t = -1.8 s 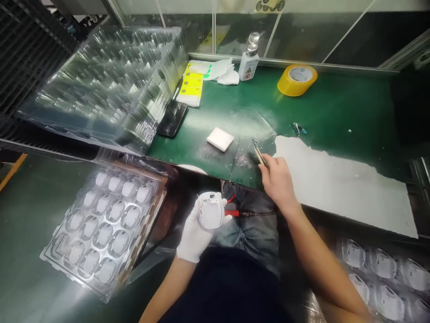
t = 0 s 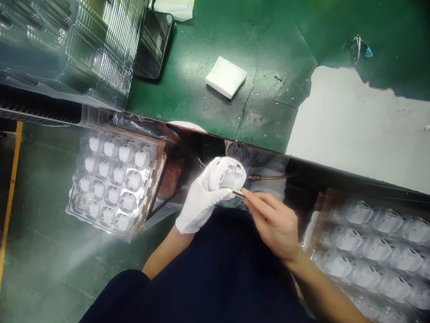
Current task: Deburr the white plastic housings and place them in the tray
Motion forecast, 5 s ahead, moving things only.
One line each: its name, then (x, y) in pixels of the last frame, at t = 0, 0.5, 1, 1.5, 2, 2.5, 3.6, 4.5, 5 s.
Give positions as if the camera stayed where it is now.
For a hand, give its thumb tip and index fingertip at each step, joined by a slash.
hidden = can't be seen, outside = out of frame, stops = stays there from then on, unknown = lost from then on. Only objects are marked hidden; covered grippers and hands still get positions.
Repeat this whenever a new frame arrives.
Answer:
metal utility knife: (242, 195) (240, 198) (240, 200) (239, 203) (266, 177) (263, 177) (235, 199) (238, 193) (234, 201)
left hand: (237, 190)/(221, 157) (233, 188)/(220, 157) (234, 190)/(221, 159) (234, 191)/(223, 161) (228, 181)/(224, 159) (241, 191)/(231, 164) (230, 182)/(226, 164) unknown
right hand: (249, 202)/(238, 188) (246, 206)/(233, 193) (247, 209)/(238, 195) (246, 210)/(233, 198) (250, 185)/(255, 180) (253, 184)/(254, 180) (239, 208)/(231, 202) (242, 202)/(233, 185) (240, 209)/(231, 191)

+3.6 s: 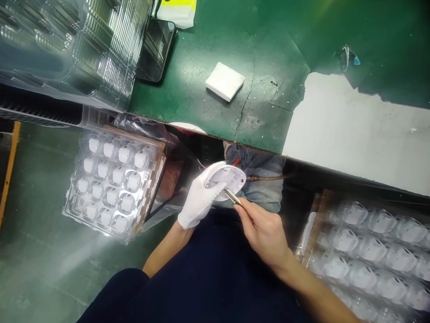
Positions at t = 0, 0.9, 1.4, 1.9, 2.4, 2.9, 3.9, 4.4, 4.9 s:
white plastic housing: (225, 180) hidden hidden (198, 175) (177, 174) (179, 169) (199, 171) (194, 164) (194, 168)
metal utility knife: (234, 198) (237, 192) (233, 199) (264, 182) (303, 113) (305, 126) stops
orange air blow gun: (240, 170) (240, 170) (240, 170) (240, 170) (240, 170) (211, 172) (253, 190) (249, 193) (257, 188)
right hand: (237, 206)/(230, 201) (241, 200)/(232, 184) (239, 207)/(230, 189) (260, 186)/(258, 165) (299, 119)/(311, 105) (231, 176)/(228, 167) (269, 196)/(270, 201) (262, 196)/(263, 201) (269, 192)/(267, 193)

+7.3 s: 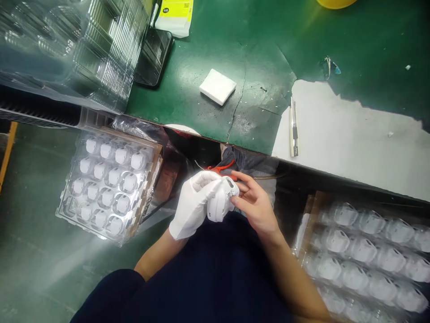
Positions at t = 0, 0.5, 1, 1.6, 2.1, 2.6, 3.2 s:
white plastic housing: (221, 197) (220, 198) (222, 196) (243, 201) outside hidden hidden
left hand: (222, 179)/(220, 182) (228, 191)/(219, 183) (237, 213)/(227, 183) (260, 207)/(246, 181) unknown
right hand: (229, 196)/(230, 173) (227, 197)/(228, 173) (228, 196)/(229, 171) (229, 232)/(237, 180) unknown

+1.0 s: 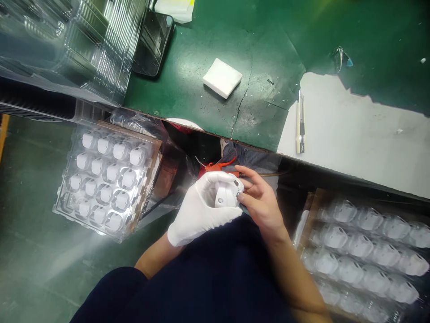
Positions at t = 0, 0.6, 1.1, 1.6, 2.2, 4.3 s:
white plastic housing: (227, 194) (248, 199) outside hidden hidden hidden
clear plastic wrapping bag: (150, 215) (150, 215) (150, 215) (150, 215) (150, 215) (136, 227)
left hand: (244, 212)/(233, 181) (266, 206)/(251, 179) unknown
right hand: (233, 194)/(233, 168) (233, 231)/(241, 178) unknown

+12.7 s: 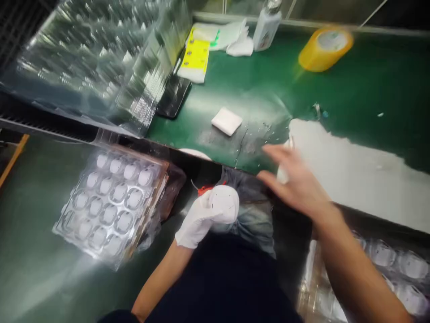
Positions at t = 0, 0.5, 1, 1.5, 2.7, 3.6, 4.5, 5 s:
metal utility knife: (291, 148) (285, 174) (235, 215) (233, 222) (253, 216) (268, 194) (229, 220) (226, 222)
left hand: (226, 210)/(227, 190) (228, 207)/(221, 184) (230, 208)/(222, 187) (229, 211)/(221, 192) (224, 207)/(219, 193) (228, 213)/(229, 194) (224, 208)/(223, 191) (223, 207)/(221, 193)
right hand: (259, 175)/(260, 149) (276, 181)/(273, 172) (239, 225)/(236, 205) (236, 229)/(229, 211) (243, 220)/(241, 204) (261, 194)/(257, 185) (234, 227)/(224, 211) (232, 231)/(222, 214)

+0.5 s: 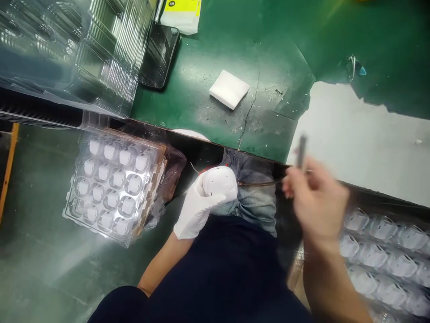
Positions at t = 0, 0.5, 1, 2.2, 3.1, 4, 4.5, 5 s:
white plastic housing: (220, 184) (222, 185) (222, 188) (222, 191) (223, 195) (222, 189) (221, 191) (219, 192)
metal utility knife: (300, 157) (238, 205) (236, 213) (258, 205) (277, 180) (232, 210) (229, 213) (228, 213)
left hand: (230, 198)/(222, 171) (233, 199)/(223, 174) (231, 202)/(222, 181) (226, 199)/(220, 181) (230, 204)/(231, 182) (225, 200)/(224, 180) (224, 198)/(223, 182) (223, 198)/(220, 184)
right hand: (289, 166)/(285, 155) (243, 215)/(239, 197) (240, 220)/(231, 203) (247, 210)/(246, 193) (269, 182)/(264, 170) (237, 218)/(226, 204) (235, 223)/(223, 207) (235, 223)/(221, 208)

